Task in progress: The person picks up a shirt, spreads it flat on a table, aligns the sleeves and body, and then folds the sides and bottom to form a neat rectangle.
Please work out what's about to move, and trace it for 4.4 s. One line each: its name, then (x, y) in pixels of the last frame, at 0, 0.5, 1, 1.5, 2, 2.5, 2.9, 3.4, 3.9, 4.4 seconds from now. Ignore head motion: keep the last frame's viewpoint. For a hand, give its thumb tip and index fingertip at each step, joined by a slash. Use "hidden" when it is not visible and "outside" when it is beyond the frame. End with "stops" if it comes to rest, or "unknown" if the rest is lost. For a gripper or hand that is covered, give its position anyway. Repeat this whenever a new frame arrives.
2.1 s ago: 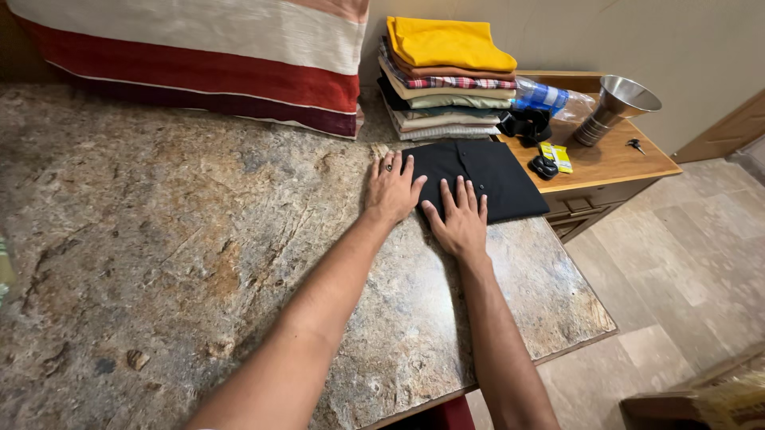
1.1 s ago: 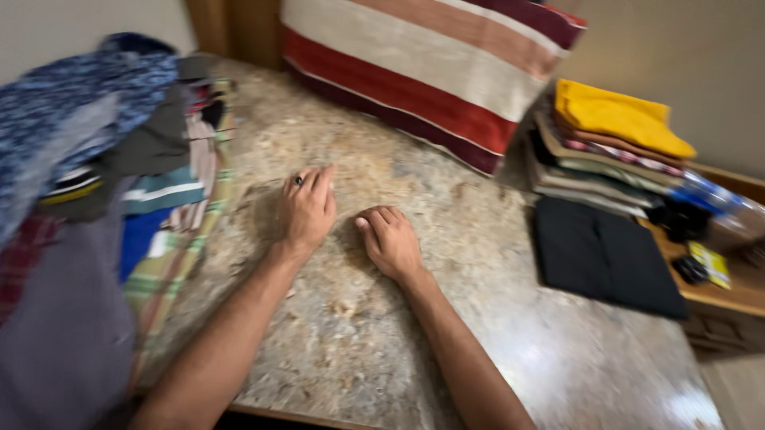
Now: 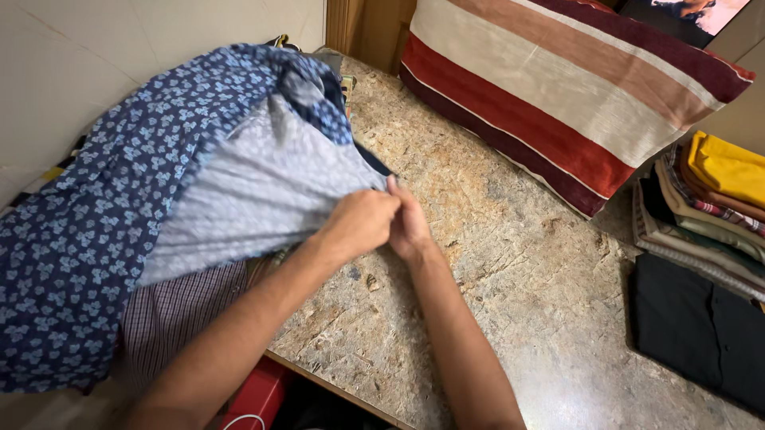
blue floral long-sleeved shirt: (167, 191) (359, 250) (439, 277) (460, 280) (464, 279) (463, 276) (464, 262) (475, 247) (468, 245) (461, 243)
left hand: (386, 207)/(389, 209) (432, 203)/(423, 191) (530, 232)/(520, 194) (508, 209)/(503, 204) (531, 194)/(547, 180) (520, 177)/(522, 172) (479, 114)/(482, 111) (380, 104)/(376, 103) (371, 111)/(367, 109) (372, 108)/(368, 108)
right hand: (392, 179)/(374, 186) (543, 216)/(543, 216) (583, 237)/(590, 233) (577, 219)/(589, 212) (552, 210)/(553, 201) (550, 214)/(561, 203) (592, 221)/(590, 209) (607, 239)/(620, 225) (575, 266)/(586, 268) (546, 263)/(536, 245)

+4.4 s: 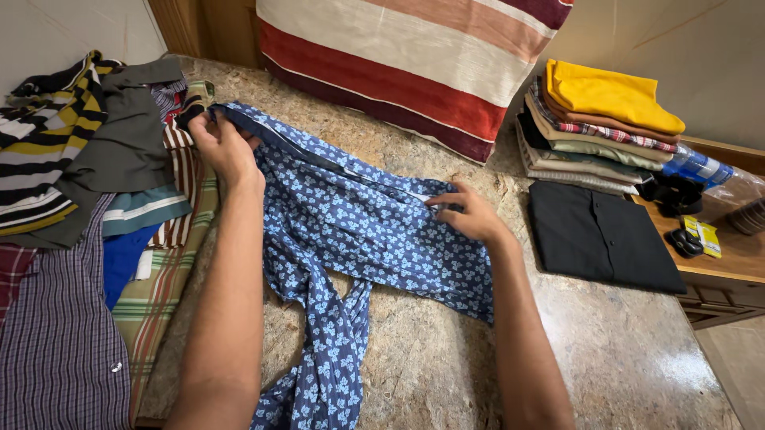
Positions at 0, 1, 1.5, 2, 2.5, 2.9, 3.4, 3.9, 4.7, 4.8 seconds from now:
blue floral long-sleeved shirt: (353, 227) (356, 223) (331, 175) (328, 201) (313, 199) (318, 199) (318, 198) (322, 201) stops
left hand: (220, 111)/(217, 112) (205, 107)/(202, 104) (156, 76)/(149, 71) (193, 154)/(184, 127) (438, 212)/(444, 203) (446, 202)/(442, 203) (443, 217)/(440, 217) (444, 221)/(441, 219) (446, 203)/(447, 202) (440, 203)/(448, 200)
right hand: (442, 220)/(429, 205) (472, 235)/(488, 241) (517, 176)/(521, 185) (463, 240)/(490, 227) (466, 232)/(482, 224) (473, 221)/(488, 216) (492, 216)/(510, 208) (508, 211)/(504, 227) (484, 221)/(481, 221) (488, 219)/(485, 221)

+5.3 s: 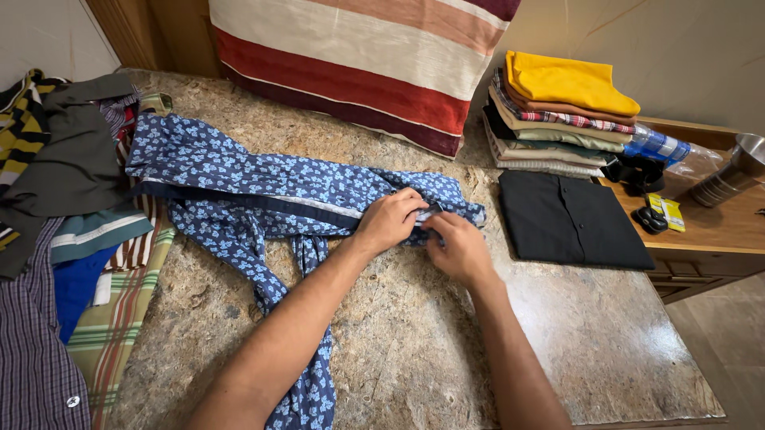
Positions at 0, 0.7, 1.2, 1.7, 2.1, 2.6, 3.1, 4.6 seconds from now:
right hand: (436, 237)/(429, 231) (451, 211)/(459, 207) (449, 223)/(455, 221) (435, 226)/(447, 210) (443, 218)/(444, 208) (423, 226)/(433, 216) (431, 221)/(430, 215) (437, 218)/(436, 211)

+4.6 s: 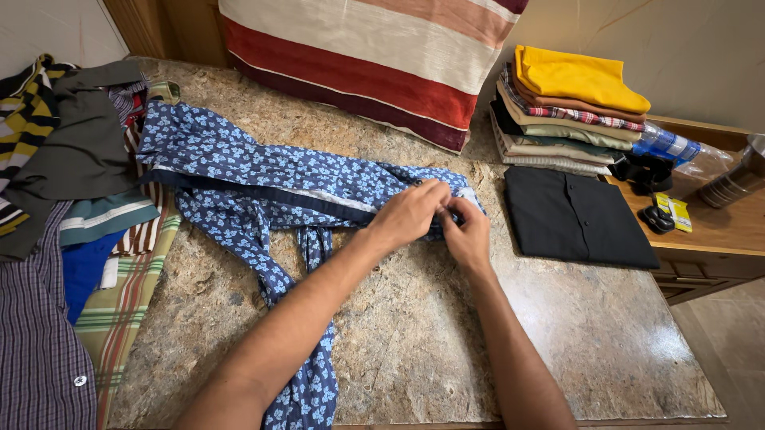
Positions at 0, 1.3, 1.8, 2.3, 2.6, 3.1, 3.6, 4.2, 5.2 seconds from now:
blue floral long-sleeved shirt: (296, 195) (310, 195) (311, 195) (315, 197) (320, 199) (319, 200) (327, 199) stops
left hand: (429, 203)/(441, 201) (411, 201)/(414, 194) (417, 196)/(427, 190) (430, 204)/(431, 202) (433, 203)/(433, 200) (424, 205)/(432, 199) (410, 189)/(410, 188) (400, 188)/(400, 185) (407, 195)/(411, 189)
right hand: (442, 211)/(441, 205) (428, 218)/(427, 209) (428, 215)/(427, 209) (431, 211)/(433, 212) (437, 208)/(446, 206) (435, 208)/(433, 206) (452, 197)/(456, 197) (426, 203)/(430, 201) (414, 201)/(414, 198)

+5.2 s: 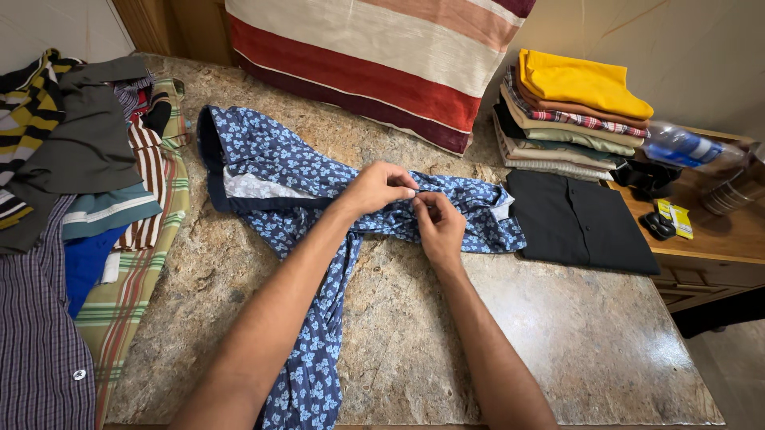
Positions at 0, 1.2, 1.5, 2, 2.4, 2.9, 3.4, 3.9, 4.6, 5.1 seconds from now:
blue floral long-sleeved shirt: (335, 201) (350, 210) (353, 208) stops
left hand: (411, 195)/(415, 190) (385, 187)/(390, 183) (369, 178)/(371, 173) (370, 185)/(373, 183) (370, 191)/(369, 191) (367, 187)/(375, 171) (374, 196)/(378, 189) (382, 197)/(380, 192) (356, 184)/(348, 177) (353, 187)/(353, 186)
right hand: (417, 202)/(418, 198) (421, 193)/(425, 189) (421, 191)/(427, 181) (379, 205)/(377, 199) (379, 203)/(378, 193) (378, 200)/(378, 195) (380, 197)/(390, 193) (384, 198)/(385, 189) (392, 194)/(395, 182) (401, 190)/(405, 177)

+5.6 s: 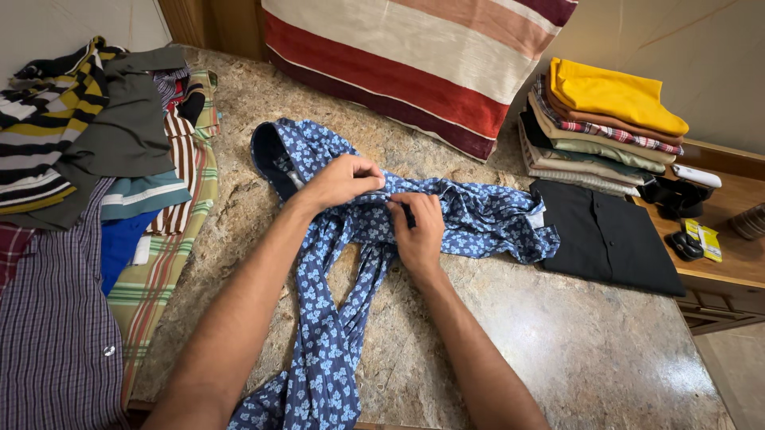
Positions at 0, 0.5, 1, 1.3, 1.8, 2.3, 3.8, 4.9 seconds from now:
blue floral long-sleeved shirt: (372, 215) (374, 217) (374, 221) (375, 223) (379, 218) (365, 218) (357, 221) (361, 225)
left hand: (381, 185)/(381, 188) (387, 200)/(392, 194) (387, 202)/(392, 195) (389, 192)/(394, 188) (362, 185)/(373, 183) (350, 196)/(352, 177) (348, 187)/(351, 187) (362, 195)/(359, 193)
right hand: (391, 204)/(394, 198) (396, 207)/(397, 203) (390, 208)/(395, 189) (391, 205)/(397, 190) (413, 195)/(417, 193) (388, 198)/(386, 186) (359, 206)/(359, 198) (369, 203)/(373, 204)

